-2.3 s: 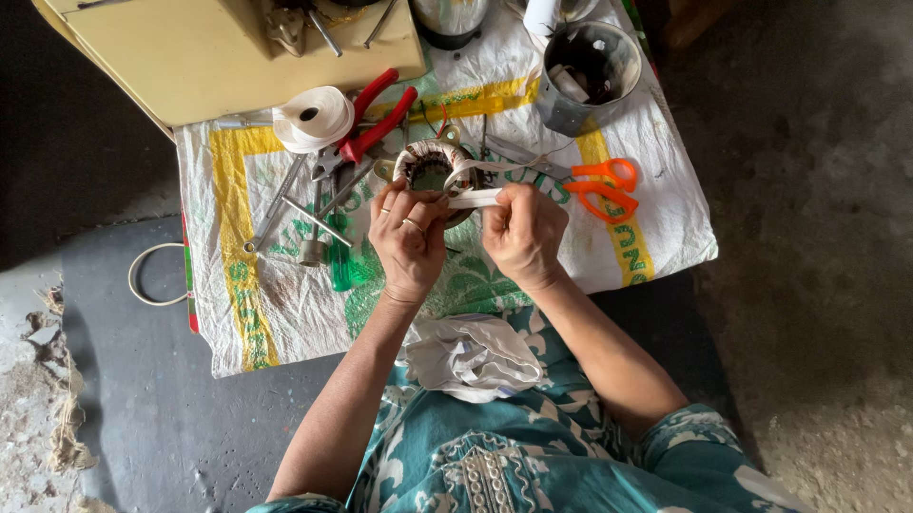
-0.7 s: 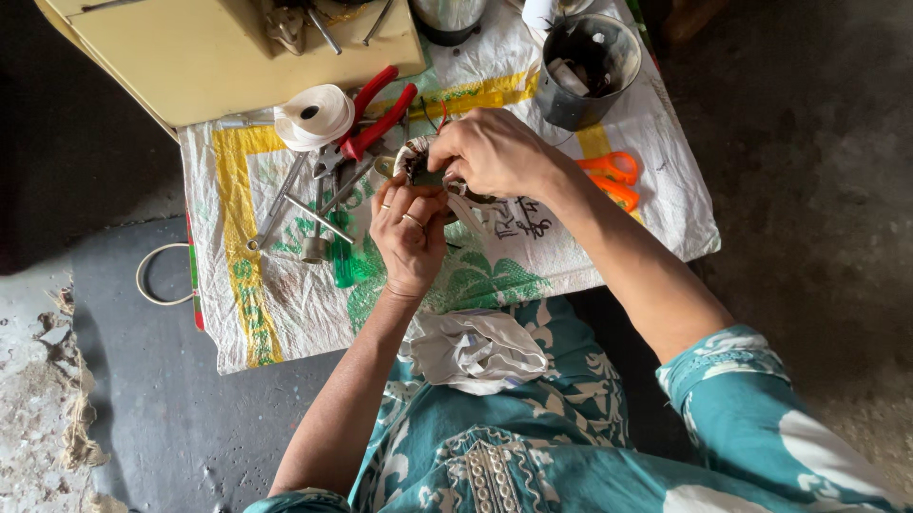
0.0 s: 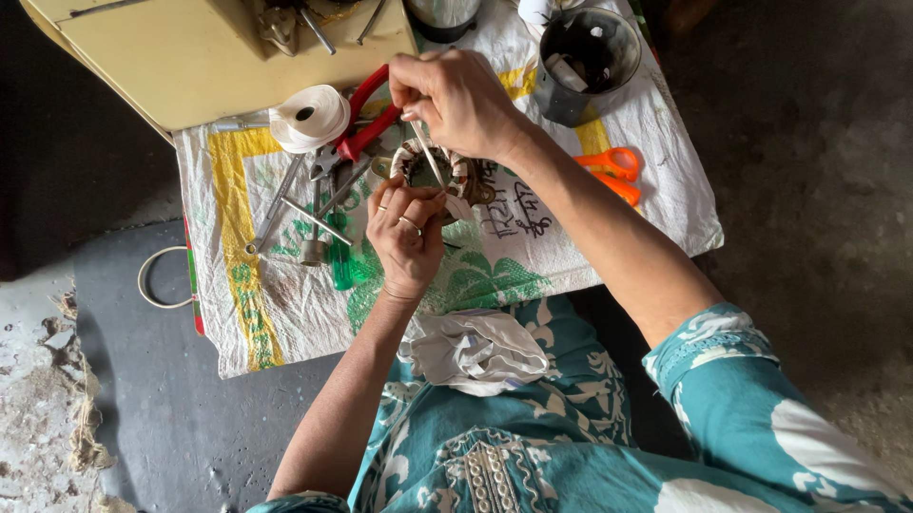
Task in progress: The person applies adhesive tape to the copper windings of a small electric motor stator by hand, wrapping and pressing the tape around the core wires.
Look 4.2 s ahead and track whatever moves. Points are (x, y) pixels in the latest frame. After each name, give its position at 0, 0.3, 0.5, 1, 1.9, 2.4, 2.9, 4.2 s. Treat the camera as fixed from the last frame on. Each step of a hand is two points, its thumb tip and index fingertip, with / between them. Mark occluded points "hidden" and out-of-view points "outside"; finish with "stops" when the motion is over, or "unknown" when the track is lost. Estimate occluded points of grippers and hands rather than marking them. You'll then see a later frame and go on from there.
strip of white tape: (425, 148) (413, 123) (444, 121) (459, 147) (455, 166) (454, 160) (452, 159) (454, 204)
right hand: (408, 95)/(411, 102) (383, 57)/(389, 58) (470, 102)/(461, 95) (456, 224)/(469, 221) (478, 209)/(478, 203) (467, 209)/(464, 201) (464, 212)/(470, 215) (454, 165)/(437, 176)

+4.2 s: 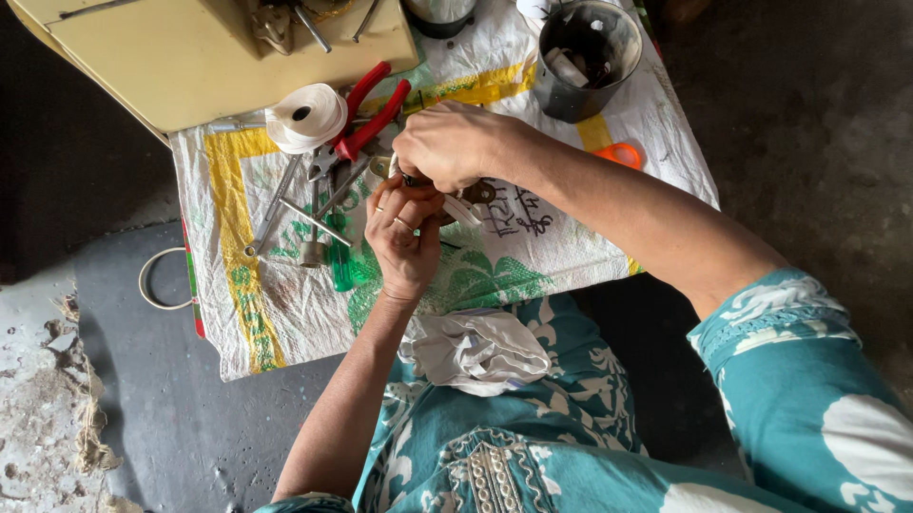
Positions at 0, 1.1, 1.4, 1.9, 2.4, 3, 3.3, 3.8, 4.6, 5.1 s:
strip of white tape: (454, 204) (471, 138) (470, 151) (464, 153) (465, 155) (464, 154) (461, 157) stops
right hand: (453, 164)/(437, 175) (515, 122)/(513, 113) (461, 215)/(470, 199) (454, 220)/(464, 207) (490, 203)/(505, 194) (457, 215)/(467, 206) (478, 208)/(488, 211) (459, 220)/(478, 217) (453, 237)/(481, 225) (469, 218)/(489, 218)

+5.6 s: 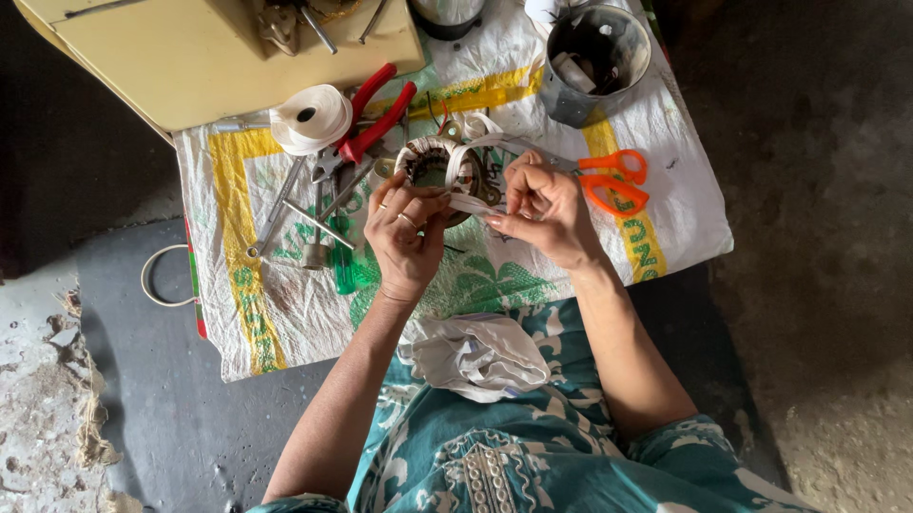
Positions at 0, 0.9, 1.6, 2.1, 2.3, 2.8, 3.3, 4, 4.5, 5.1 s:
strip of white tape: (461, 171) (460, 170) (464, 150) (474, 152) (476, 152) (474, 153) (442, 130) (453, 127) (454, 137) (458, 143)
left hand: (441, 207)/(443, 200) (444, 210)/(444, 202) (447, 210)/(450, 203) (453, 217)/(454, 202) (448, 215)/(447, 185) (464, 182)/(450, 170) (439, 156)/(423, 166) (451, 145)/(433, 138) (434, 208)/(438, 176) (434, 198)/(438, 178)
right hand: (496, 220)/(522, 214) (478, 224)/(500, 226) (458, 213)/(479, 228) (465, 205)/(489, 222) (468, 199)/(479, 210) (464, 202)/(489, 217) (457, 205)/(485, 224) (461, 214)/(486, 230) (463, 201)/(475, 217) (462, 204)/(477, 220)

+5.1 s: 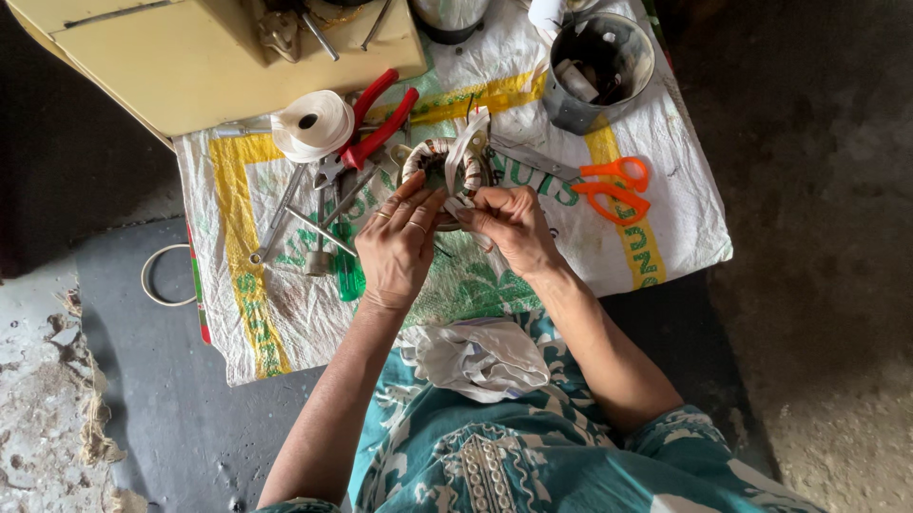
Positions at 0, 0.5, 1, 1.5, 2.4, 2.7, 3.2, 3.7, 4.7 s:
strip of white tape: (459, 152) (460, 154) (455, 154) (454, 154) (450, 202) (450, 220) (444, 204) (422, 168) (437, 155)
right hand: (463, 214)/(477, 230) (454, 217)/(473, 236) (452, 212)/(462, 231) (451, 222)/(444, 220) (454, 167)/(431, 164) (454, 169)/(436, 169) (434, 147)/(437, 160) (407, 120)/(417, 128) (463, 222)/(466, 229)

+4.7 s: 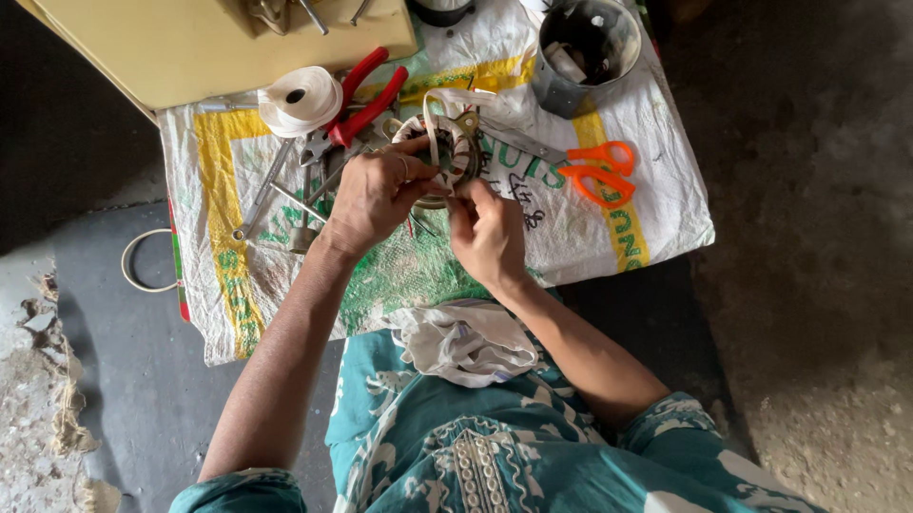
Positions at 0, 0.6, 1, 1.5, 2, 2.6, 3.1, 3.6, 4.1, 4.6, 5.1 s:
strip of white tape: (432, 130) (453, 133) (442, 175) (437, 169) (405, 126) (426, 138) (439, 132) (373, 86) (361, 92) (415, 133) (395, 85)
left hand: (432, 186)/(431, 174) (436, 188)/(435, 177) (436, 191)/(433, 177) (431, 191)/(431, 178) (433, 195)/(433, 180) (440, 168)/(429, 158) (420, 152)/(423, 149) (301, 5)/(312, 9) outside/(296, 11) (405, 127)/(423, 124) (351, 36)/(365, 13)
right hand: (456, 199)/(459, 206) (469, 158)/(470, 167) (459, 137)/(431, 133) (425, 137)/(425, 131) (395, 123)/(399, 117) (426, 121)/(433, 125) (447, 170)/(463, 137) (437, 162)/(444, 155) (440, 153)/(449, 145) (450, 149)/(451, 151) (442, 157)/(447, 149)

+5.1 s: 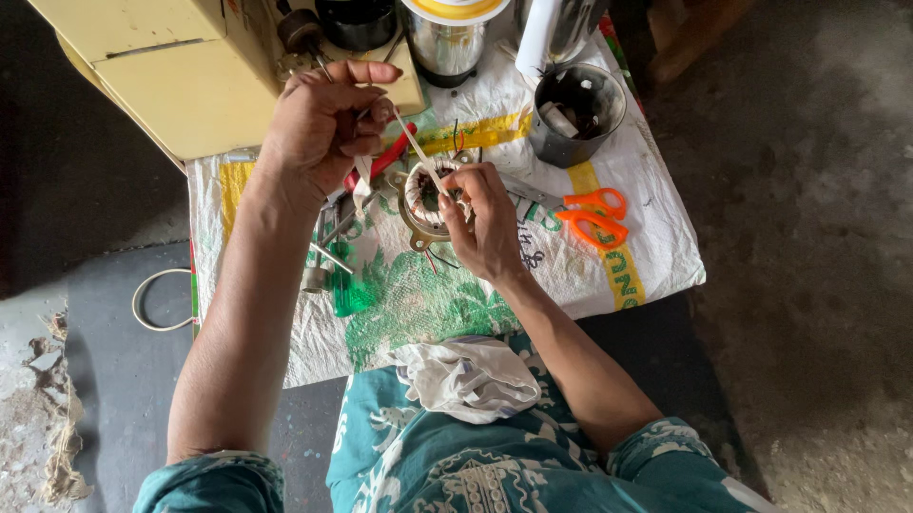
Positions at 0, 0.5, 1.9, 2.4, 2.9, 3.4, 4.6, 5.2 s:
strip of white tape: (405, 133) (402, 117) (441, 148) (434, 152) (438, 150) (442, 160) (442, 156) (452, 152)
left hand: (370, 92)/(382, 74) (368, 55)/(375, 45) (437, 168)/(434, 178) (428, 165)/(432, 175) (427, 165)/(420, 161) (434, 165)/(424, 166) (433, 161)/(422, 158) (435, 233)/(437, 211)
right hand: (445, 195)/(449, 188) (441, 187)/(453, 194) (457, 195)/(451, 187) (439, 202)/(450, 194) (451, 196)/(451, 189) (462, 189)/(475, 188) (466, 194)/(452, 189) (446, 193)/(464, 196)

